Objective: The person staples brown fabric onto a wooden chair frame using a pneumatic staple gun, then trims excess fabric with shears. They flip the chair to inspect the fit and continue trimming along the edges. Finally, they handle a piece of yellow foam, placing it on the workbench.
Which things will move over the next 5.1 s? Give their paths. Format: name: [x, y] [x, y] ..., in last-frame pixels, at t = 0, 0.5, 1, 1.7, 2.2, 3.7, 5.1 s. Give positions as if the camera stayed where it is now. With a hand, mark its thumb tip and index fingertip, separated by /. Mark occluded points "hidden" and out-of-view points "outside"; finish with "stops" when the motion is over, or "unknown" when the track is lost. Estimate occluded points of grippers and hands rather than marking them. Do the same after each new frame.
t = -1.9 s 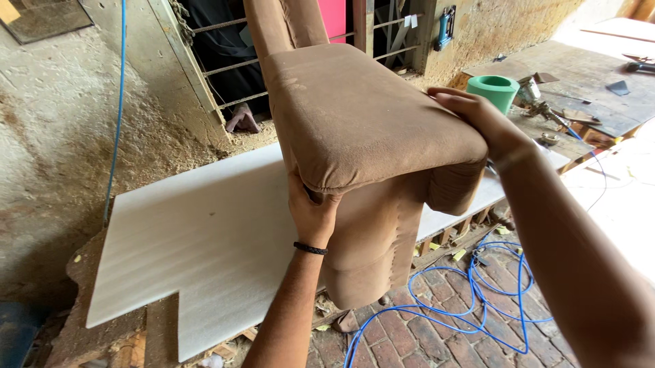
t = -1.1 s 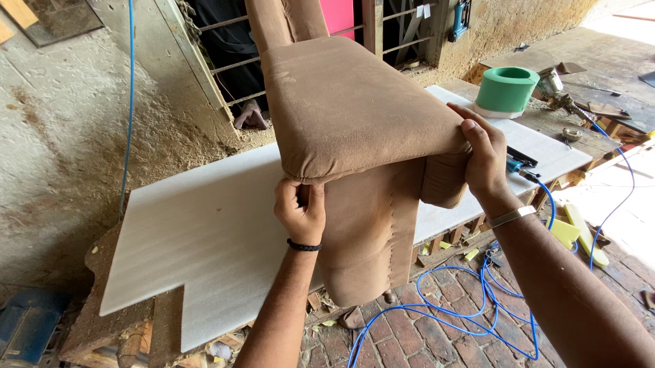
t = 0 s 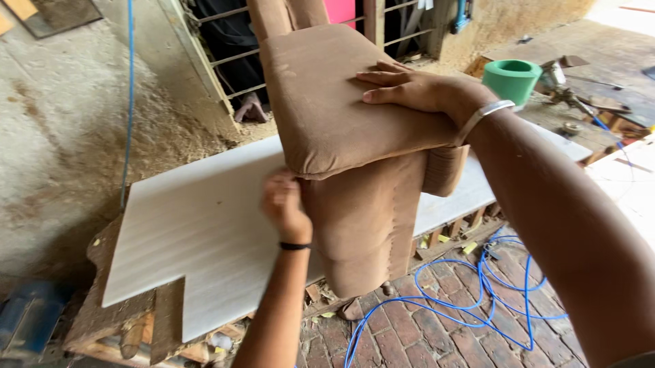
left hand: [289, 179]/[292, 175] [357, 111]/[342, 87] [352, 110]/[336, 87] [357, 110]/[345, 87] [313, 133]/[326, 121] outside outside
right hand: [367, 101]/[356, 77] [412, 81]/[412, 83] [382, 210]/[391, 157] [385, 224]/[403, 168] [372, 261]/[398, 213] outside outside

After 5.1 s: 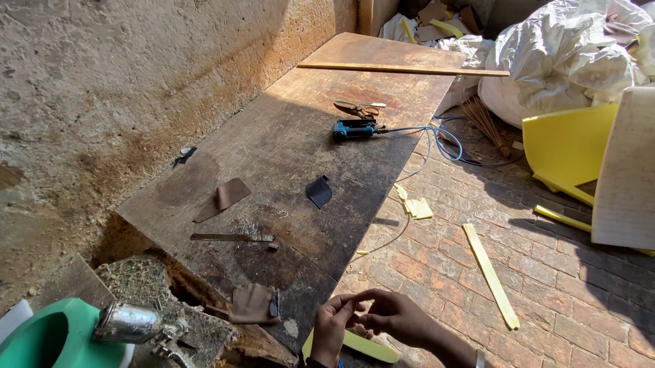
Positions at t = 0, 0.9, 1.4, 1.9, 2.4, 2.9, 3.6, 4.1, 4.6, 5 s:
large metal shears: [356, 108] [347, 114] [327, 114] [311, 292] outside hidden hidden hidden hidden hidden
left hand: [351, 298]/[362, 301] [346, 199]/[350, 200] [333, 211]/[335, 211] [334, 319]/[330, 314] outside unknown
right hand: [360, 318]/[353, 304] [356, 126]/[358, 120] [331, 131]/[336, 134] [333, 293]/[347, 298] outside outside unknown

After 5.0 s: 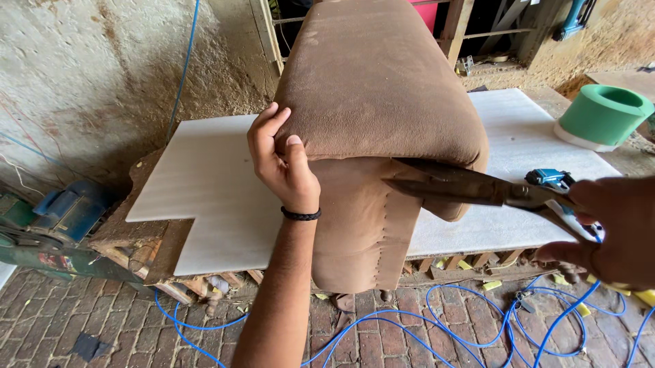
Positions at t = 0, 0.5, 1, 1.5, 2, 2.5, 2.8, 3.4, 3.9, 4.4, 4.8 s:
large metal shears: [501, 193] [494, 183] [474, 207] [461, 199] [436, 236] [415, 205] [397, 219] [406, 210] [389, 205] [382, 220] [400, 225]
left hand: [293, 139]/[285, 112] [291, 137]/[283, 110] [354, 108]/[365, 94] [360, 117]/[369, 95] [356, 115]/[365, 95] [348, 116]/[357, 94] [344, 115]/[353, 95] [348, 96]/[349, 86] [322, 93]/[321, 84] stops
right hand: [531, 251]/[576, 212] [521, 223]/[561, 197] [493, 244]/[525, 249] [470, 217]/[493, 220] [477, 279]/[467, 288] [431, 241]/[440, 243] [417, 235]/[422, 232] [452, 232]/[435, 248] [410, 241]/[424, 243] [408, 230]/[416, 226] [437, 261]/[432, 267]

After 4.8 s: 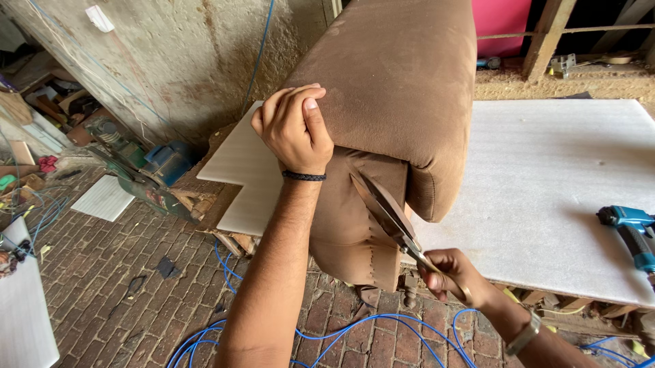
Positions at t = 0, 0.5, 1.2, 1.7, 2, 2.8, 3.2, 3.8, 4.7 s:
large metal shears: [403, 235] [429, 263] [454, 295] [442, 285] [428, 286] [415, 271] [416, 269] [444, 287] [625, 141]
left hand: [311, 97]/[322, 91] [343, 174]/[338, 170] [375, 167]/[367, 178] [372, 165]/[364, 178] [367, 155]/[361, 161] [375, 146]/[364, 153] [368, 137]/[361, 139] [369, 201]/[368, 189] [291, 139]/[295, 108]
right hand: [429, 280]/[429, 285] [439, 305]/[445, 315] [462, 339]/[465, 351] [451, 326]/[455, 342] [436, 323]/[444, 341] [428, 308]/[429, 320] [428, 305]/[431, 320] [443, 337]/[453, 339] [516, 200]/[539, 188]

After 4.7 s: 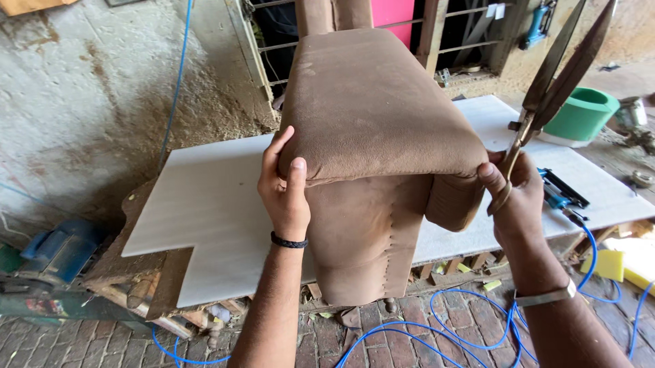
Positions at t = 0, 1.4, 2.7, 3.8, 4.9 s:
large metal shears: [537, 110] [531, 272] [594, 248] [561, 223] hidden
left hand: [298, 161]/[288, 132] [477, 274]/[475, 271] [609, 255]/[608, 264] [570, 221]/[566, 222] outside
right hand: [485, 167]/[490, 158] [526, 297]/[525, 308] outside outside outside

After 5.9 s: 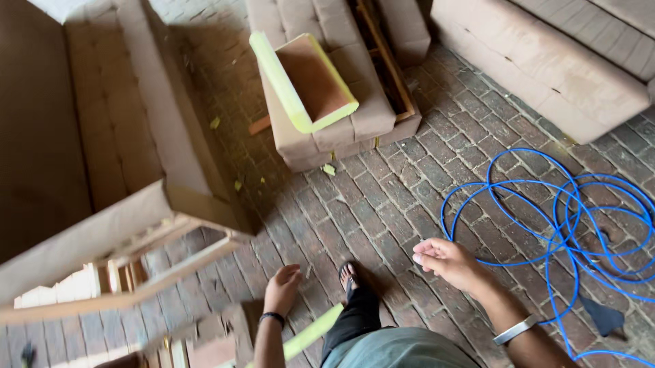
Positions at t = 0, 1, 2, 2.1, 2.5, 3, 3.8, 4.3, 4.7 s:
wooden panel padded with yellow foam: [302, 82] [300, 19] [318, 46] [319, 49] [384, 60] [327, 275] outside hidden hidden
left hand: [300, 273]/[298, 265] [304, 108]/[296, 105] unknown
right hand: [416, 259]/[414, 254] [368, 75]/[369, 80] [343, 110]/[348, 118] [343, 110]/[347, 117] [372, 124]/[389, 133] [367, 324]/[376, 307] outside outside outside

